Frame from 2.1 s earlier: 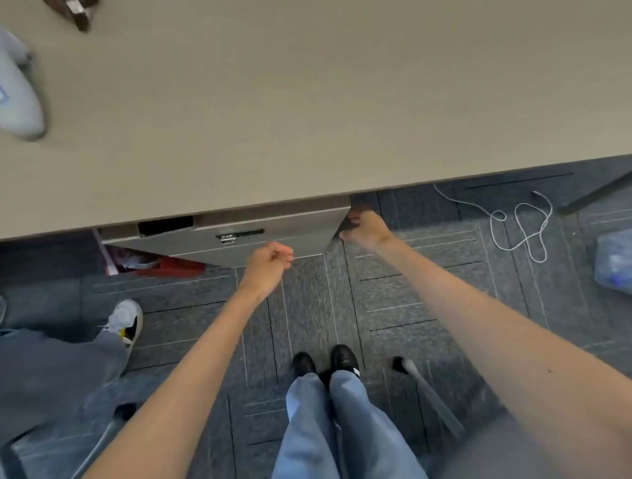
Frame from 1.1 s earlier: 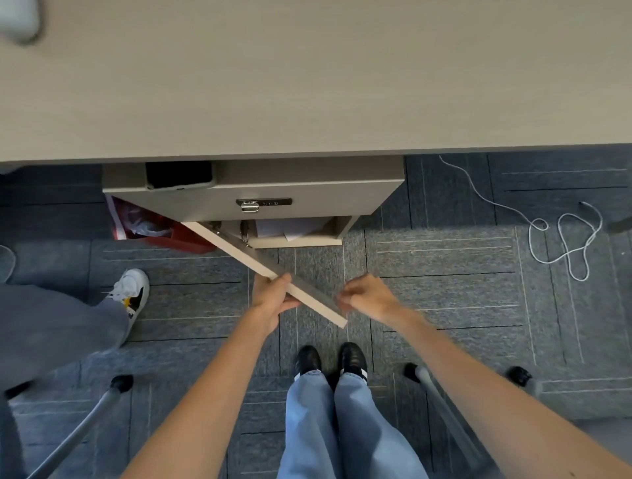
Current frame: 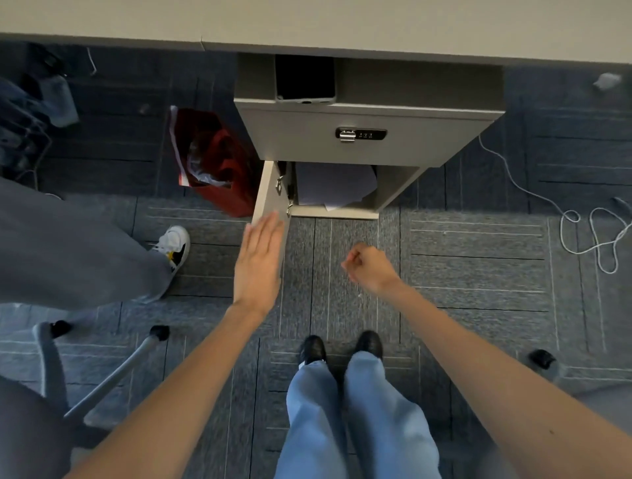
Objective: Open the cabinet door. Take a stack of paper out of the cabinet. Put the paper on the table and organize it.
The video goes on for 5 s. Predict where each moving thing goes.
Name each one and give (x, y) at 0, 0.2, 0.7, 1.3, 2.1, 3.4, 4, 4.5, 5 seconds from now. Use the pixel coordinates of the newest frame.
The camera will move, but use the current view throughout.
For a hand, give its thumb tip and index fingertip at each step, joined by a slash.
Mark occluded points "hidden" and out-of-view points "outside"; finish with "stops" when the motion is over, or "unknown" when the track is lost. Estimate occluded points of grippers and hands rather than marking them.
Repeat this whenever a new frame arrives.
stack of white paper: (334, 185) (334, 185) (334, 185) (333, 178) (332, 176) (361, 229) (435, 362) outside hidden
left hand: (260, 271)/(277, 222) (298, 246)/(317, 215) (323, 200)/(333, 190) (322, 194)/(318, 177) (322, 185)/(304, 180) (322, 242)/(316, 231) (351, 362)/(336, 326) outside/(395, 376) outside
right hand: (345, 263)/(347, 267) (347, 249)/(348, 253) (356, 201)/(355, 201) (353, 187)/(365, 172) (355, 180)/(355, 183) (388, 250)/(398, 231) (446, 394)/(452, 350) outside outside

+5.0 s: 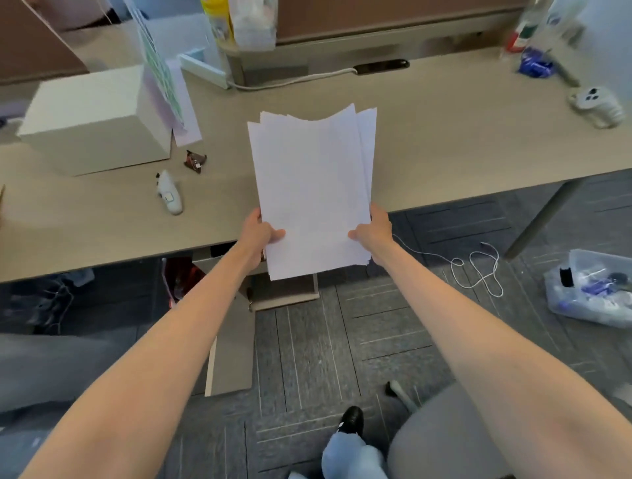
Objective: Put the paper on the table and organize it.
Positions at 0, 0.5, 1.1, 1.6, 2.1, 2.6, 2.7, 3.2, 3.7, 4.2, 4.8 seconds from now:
stack of white paper: (314, 194) (304, 130) (317, 108) (337, 87) (345, 71) (344, 61) (344, 59) (352, 46) (356, 42) (355, 50) (334, 73)
left hand: (281, 237)/(274, 213) (279, 157)/(278, 141) (301, 117)/(302, 125) (319, 101)/(320, 101) (322, 88)/(322, 84) (324, 61)/(315, 65) (320, 59)/(313, 60) (338, 41)/(332, 36) (318, 6)/(340, 15) (339, 49)/(335, 44) (317, 58)/(316, 55)
right hand: (354, 234)/(355, 210) (336, 160)/(338, 145) (351, 130)/(345, 120) (364, 109)/(360, 105) (371, 92)/(373, 70) (369, 67)/(367, 48) (370, 63)/(365, 45) (369, 46)/(369, 31) (373, 42)/(372, 33) (372, 38)/(371, 29) (347, 52)/(345, 47)

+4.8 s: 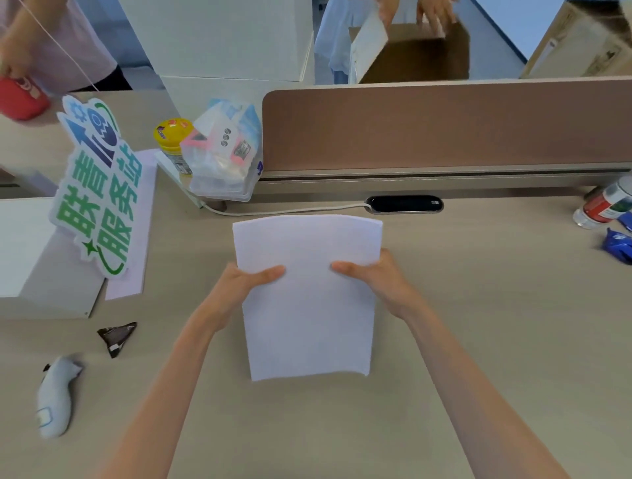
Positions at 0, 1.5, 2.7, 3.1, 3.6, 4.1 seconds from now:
stack of white paper: (308, 296) (278, 307) (269, 305) (273, 306) stops
left hand: (285, 270)/(286, 257) (235, 263)/(231, 263) (220, 326)/(224, 311) (263, 292)/(265, 264) (267, 299)/(267, 274) (267, 287)/(268, 276)
right hand: (333, 266)/(333, 254) (322, 268)/(323, 265) (314, 334)/(322, 319) (290, 292)/(295, 266) (284, 297)/(288, 273) (285, 295)/(288, 271)

